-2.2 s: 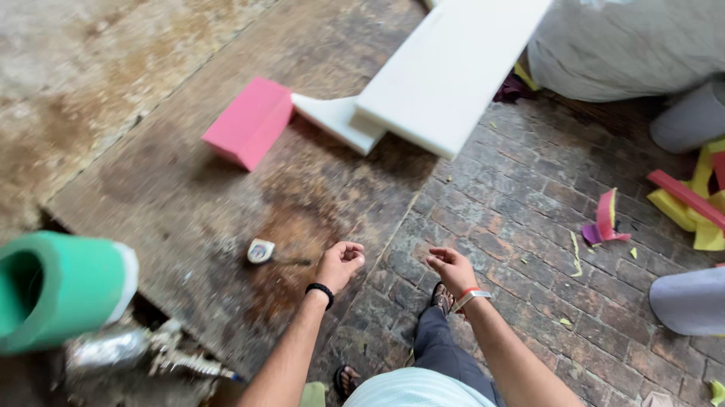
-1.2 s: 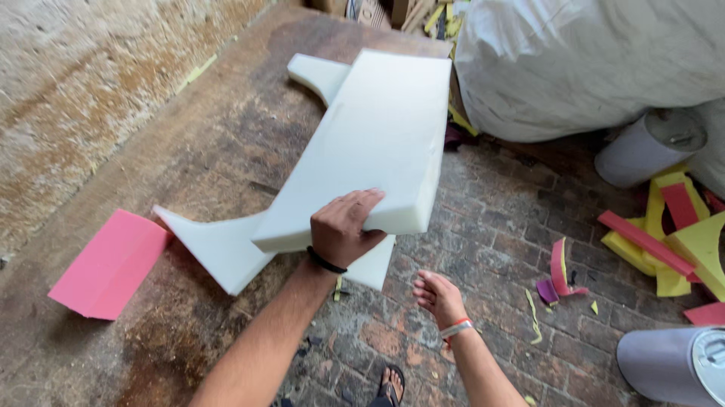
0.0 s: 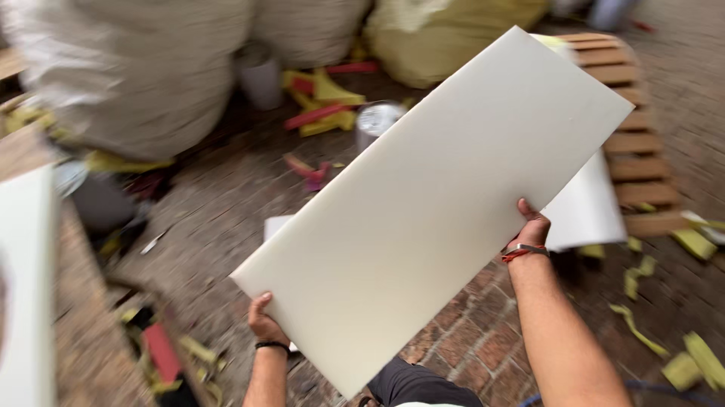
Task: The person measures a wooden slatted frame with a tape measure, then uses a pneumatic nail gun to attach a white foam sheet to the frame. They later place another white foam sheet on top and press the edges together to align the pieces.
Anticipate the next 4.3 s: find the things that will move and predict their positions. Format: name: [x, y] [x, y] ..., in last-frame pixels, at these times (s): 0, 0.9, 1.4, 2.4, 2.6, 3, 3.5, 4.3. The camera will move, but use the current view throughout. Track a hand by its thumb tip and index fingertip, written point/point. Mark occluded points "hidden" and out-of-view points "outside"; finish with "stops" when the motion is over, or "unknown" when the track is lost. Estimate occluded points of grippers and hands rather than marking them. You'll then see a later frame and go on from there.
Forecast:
large white rectangular foam sheet: [431, 203] outside outside [656, 132] [652, 136] [666, 138] [654, 129] [645, 132]
left hand: [269, 296]/[273, 282] [520, 152]/[505, 150] [594, 57]/[573, 49] [611, 87]/[597, 95] [599, 90]/[587, 94] [585, 94]/[595, 91] [552, 123]/[553, 114] [572, 215]/[565, 208]
right hand: [519, 198]/[519, 185] outside outside [631, 142]/[632, 144] [618, 144]/[618, 147] [638, 157]/[641, 158] [631, 154]/[629, 150] [610, 149]/[609, 131]

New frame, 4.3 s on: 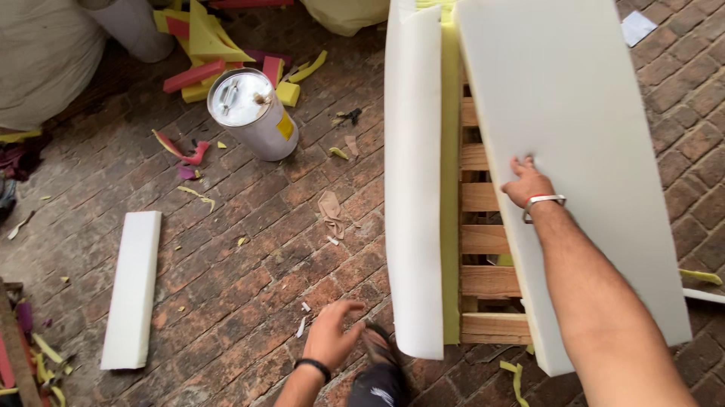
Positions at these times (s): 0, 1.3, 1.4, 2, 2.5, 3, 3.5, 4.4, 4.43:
large white rectangular foam sheet: [566, 164] [561, 126] [541, 129] [530, 130] [530, 131] [521, 86] [509, 129] [491, 130] [491, 129]
left hand: [362, 323]/[360, 306] [555, 192]/[509, 176] [552, 162]/[493, 161] [533, 146]/[477, 173] [495, 141]/[468, 178] [448, 97]/[406, 120] [436, 109]/[415, 126] [429, 68]/[385, 77] [429, 64]/[384, 74]
right hand: [503, 188]/[513, 154] [509, 153]/[486, 129] [514, 119]/[491, 100] [524, 87]/[497, 78] [456, 12]/[448, 0] outside [452, 27]/[446, 42] [450, 33]/[452, 44] [450, 33]/[452, 45]

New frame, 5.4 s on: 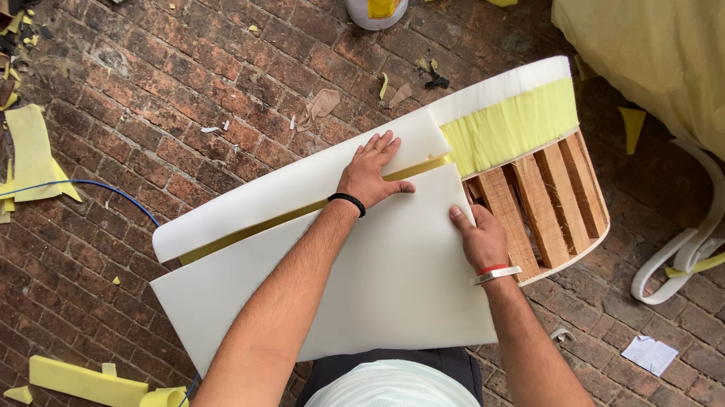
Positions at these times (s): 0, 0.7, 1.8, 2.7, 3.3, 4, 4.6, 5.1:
large white rectangular foam sheet: [338, 277] [335, 275] [338, 273] [329, 272] [331, 269] [321, 257] [311, 276] [312, 286]
left hand: [415, 194]/[397, 139] [413, 187]/[397, 141] [413, 194]/[400, 139] [338, 206]/[307, 178] [280, 257]/[264, 252] [293, 307]/[305, 320] [283, 338]/[290, 336] [293, 350]/[299, 336]
right hand: [452, 208]/[454, 220] [454, 198]/[455, 212] [448, 196]/[456, 215] [439, 170]/[467, 152] [335, 157]/[328, 151] [299, 164]/[280, 157] [292, 164]/[275, 157] [291, 164]/[275, 157]

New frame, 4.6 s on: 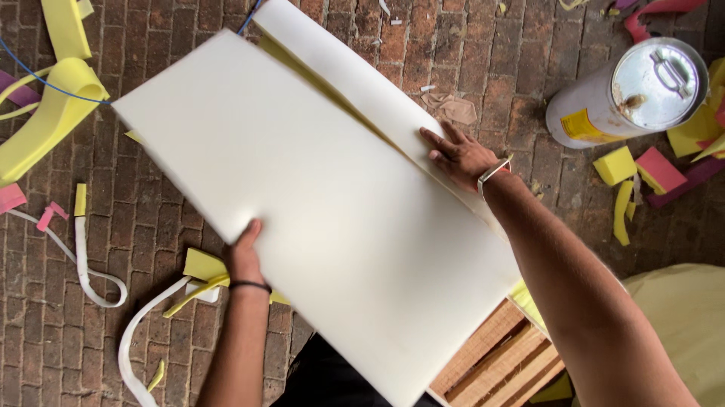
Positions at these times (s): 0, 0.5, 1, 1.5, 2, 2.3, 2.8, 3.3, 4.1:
large white rectangular foam sheet: [323, 215] [311, 219] [313, 209] [322, 209] [322, 208] [323, 208] [327, 213] [324, 209] [306, 199]
left hand: [255, 221]/[254, 223] [247, 235]/[256, 230] [247, 219]/[251, 218] [250, 214]/[253, 215] [249, 212]/[253, 212] [252, 210]/[253, 211] [253, 208]/[253, 208] [259, 210]/[249, 208] [210, 167]/[199, 169]
right hand: [429, 152]/[424, 129] [430, 152]/[425, 130] [428, 150]/[422, 127] [428, 151]/[422, 130] [427, 153]/[423, 131] [428, 153]/[423, 131] [427, 153]/[421, 131] [384, 140]/[379, 114] [356, 118]/[360, 80]

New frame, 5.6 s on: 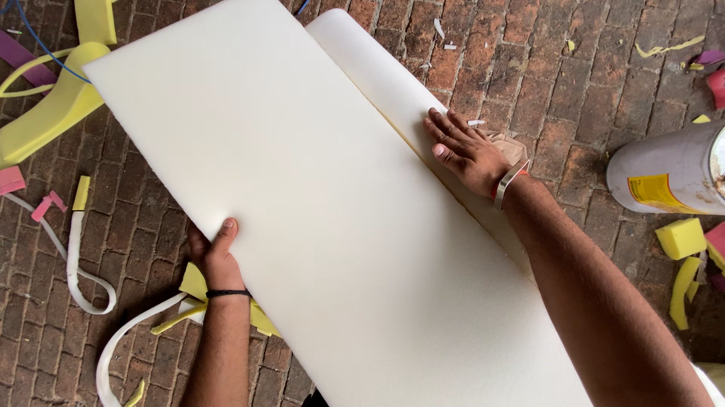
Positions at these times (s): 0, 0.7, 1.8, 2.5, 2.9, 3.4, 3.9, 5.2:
large white rectangular foam sheet: [331, 232] [341, 233] [354, 238] [335, 217] [330, 210] [345, 211] [331, 194] [317, 188]
left hand: [234, 218]/[208, 202] [244, 214]/[220, 201] [238, 214]/[224, 205] [239, 210]/[220, 199] [240, 219]/[228, 205] [250, 222]/[240, 212] [195, 116]/[156, 101] [180, 128]/[131, 109]
right hand: [434, 150]/[429, 120] [439, 164]/[429, 124] [456, 183]/[469, 138] [389, 147]/[401, 87] [372, 121]/[383, 70] [374, 122]/[384, 72] [341, 72]/[350, 35] [350, 59]/[352, 34]

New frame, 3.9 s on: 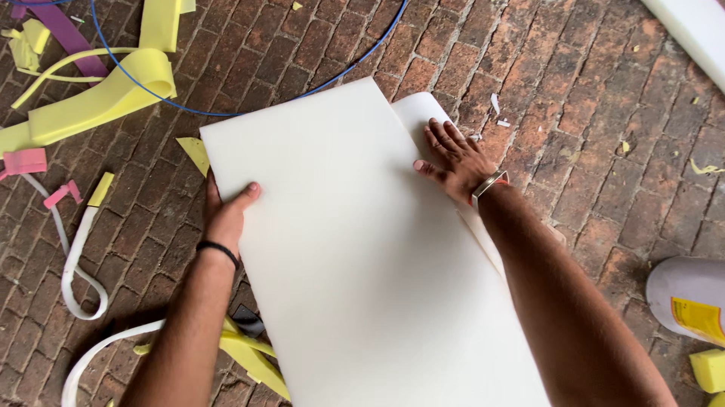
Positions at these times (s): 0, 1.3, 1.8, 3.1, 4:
left hand: [260, 185]/[223, 159] [244, 198]/[198, 168] [258, 198]/[223, 177] [261, 198]/[234, 176] [286, 196]/[237, 175]
right hand: [416, 166]/[429, 126] [429, 156]/[431, 124] [432, 156]/[433, 126] [427, 164]/[431, 129] [408, 196]/[423, 143]

